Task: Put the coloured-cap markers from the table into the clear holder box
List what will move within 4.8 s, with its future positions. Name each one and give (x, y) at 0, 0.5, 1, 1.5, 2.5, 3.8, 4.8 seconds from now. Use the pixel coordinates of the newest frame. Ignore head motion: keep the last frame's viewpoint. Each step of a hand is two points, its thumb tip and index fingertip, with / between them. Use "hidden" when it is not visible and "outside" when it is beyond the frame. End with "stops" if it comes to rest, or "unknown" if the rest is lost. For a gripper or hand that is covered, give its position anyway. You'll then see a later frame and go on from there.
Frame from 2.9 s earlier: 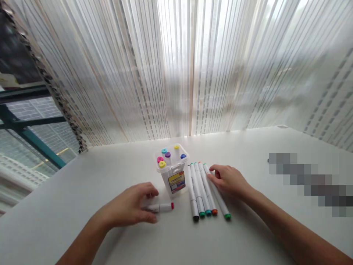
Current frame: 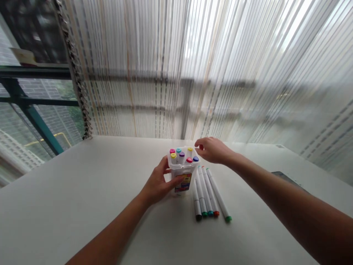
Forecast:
red-capped marker: (189, 161) (189, 161) (189, 161) (176, 161) stops
pink-capped marker: (172, 151) (172, 151) (172, 151) (172, 151) (181, 151) (191, 160) (191, 160)
purple-capped marker: (181, 156) (181, 156) (181, 156) hidden hidden (181, 154) (176, 136)
right hand: (196, 150)/(196, 150) (193, 167)/(193, 164) (193, 164)/(193, 165) (179, 163)/(189, 168) (183, 147)/(184, 148) (186, 151)/(186, 155) (178, 117)/(176, 119)

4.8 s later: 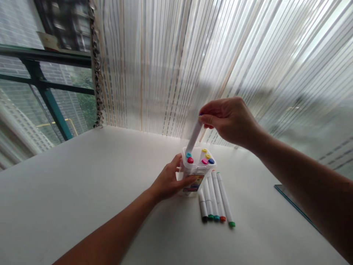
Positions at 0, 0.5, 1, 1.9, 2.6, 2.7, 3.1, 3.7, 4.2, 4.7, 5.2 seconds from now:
red-capped marker: (190, 161) (190, 161) (198, 161) hidden hidden hidden hidden (191, 161) stops
pink-capped marker: (205, 162) (203, 160) (202, 158) hidden (192, 153) stops
purple-capped marker: (195, 135) (189, 148) (186, 150) stops
blue-capped marker: (211, 161) (211, 161) (211, 161) hidden hidden hidden hidden (210, 159) (197, 159) stops
yellow-capped marker: (208, 157) (208, 157) (208, 157) (208, 157) (208, 157) (208, 157) (208, 157) (208, 157) (205, 155) (203, 153) (202, 152)
yellow-capped marker: (204, 152) (204, 152) (204, 152) (204, 152) (204, 152) (204, 152) (204, 152) (204, 152) (200, 152) (196, 151) (196, 152)
right hand: (199, 117)/(197, 118) (188, 148)/(188, 153) (202, 156)/(199, 157) (191, 152)/(187, 157) (199, 159)/(204, 165) (197, 157)/(203, 164) (193, 156)/(194, 161) (212, 159)/(214, 166) (196, 158)/(195, 163) (197, 150)/(192, 152) (199, 151)/(204, 156)

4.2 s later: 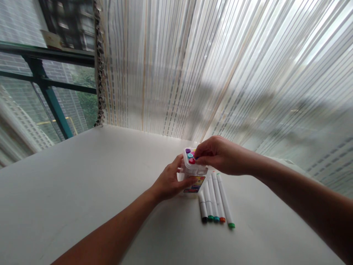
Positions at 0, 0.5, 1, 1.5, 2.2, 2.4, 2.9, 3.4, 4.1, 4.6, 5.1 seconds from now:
pink-capped marker: (194, 154) (194, 154) (194, 154) (194, 154) (194, 154) (194, 154) (194, 154) (194, 154) (196, 153) (197, 153) (203, 145)
yellow-capped marker: (205, 153) (204, 153) (203, 153) (212, 163) stops
yellow-capped marker: (196, 152) (197, 152) (198, 153) (198, 153) (212, 135) (212, 135) (216, 129) (204, 150) (204, 162) stops
right hand: (198, 159)/(196, 164) (198, 151)/(193, 153) (200, 152)/(205, 157) (197, 152)/(201, 158) (222, 109)/(223, 114) (223, 108)/(225, 113) (230, 97)/(232, 102) (204, 137)/(207, 143) (196, 153)/(190, 152) (199, 147)/(201, 154) (207, 127)/(207, 132)

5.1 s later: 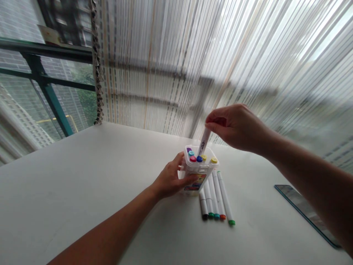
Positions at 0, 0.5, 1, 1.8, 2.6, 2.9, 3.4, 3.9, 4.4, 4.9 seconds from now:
pink-capped marker: (204, 142) (196, 151) stops
yellow-capped marker: (213, 160) (213, 160) (213, 160) (202, 150) (199, 154) stops
yellow-capped marker: (204, 158) (204, 158) (204, 158) (204, 158) (205, 158) (204, 151) (200, 151) (202, 151) (206, 160) (206, 160)
right hand: (209, 123)/(209, 130) (196, 145)/(196, 149) (205, 150)/(206, 152) (204, 140)/(205, 148) (206, 158)/(205, 163) (204, 148)/(207, 155) (201, 149)/(202, 154) (203, 149)/(207, 155) (222, 153)/(225, 160) (230, 194)/(236, 201)

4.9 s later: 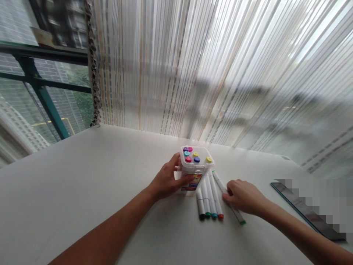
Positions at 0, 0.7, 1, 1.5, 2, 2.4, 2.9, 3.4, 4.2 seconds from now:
green-capped marker: (228, 197) (231, 153) (219, 145) (201, 150) stops
right hand: (227, 193)/(232, 200) (230, 154)/(235, 156) (211, 140)/(220, 144) (196, 148)/(201, 154) (196, 151)/(198, 156) (195, 151)/(197, 156) (197, 145)/(200, 154) (196, 151)/(196, 157) (198, 149)/(196, 156)

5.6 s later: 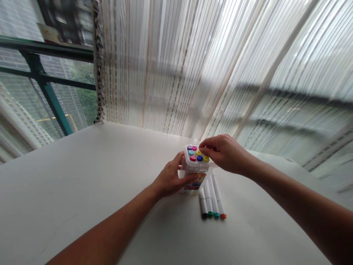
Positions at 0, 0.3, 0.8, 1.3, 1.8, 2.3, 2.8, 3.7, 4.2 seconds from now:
orange-capped marker: (218, 194) (218, 194) (218, 194) (218, 194) (218, 194) (218, 194) (219, 196) (238, 124) hidden
right hand: (202, 149)/(199, 153) (201, 150)/(200, 154) (202, 150)/(202, 154) (202, 150)/(200, 152) (206, 143)/(203, 149) (210, 176)/(212, 174) (213, 175)/(210, 174) (241, 114)/(248, 101) (212, 135)/(206, 131)

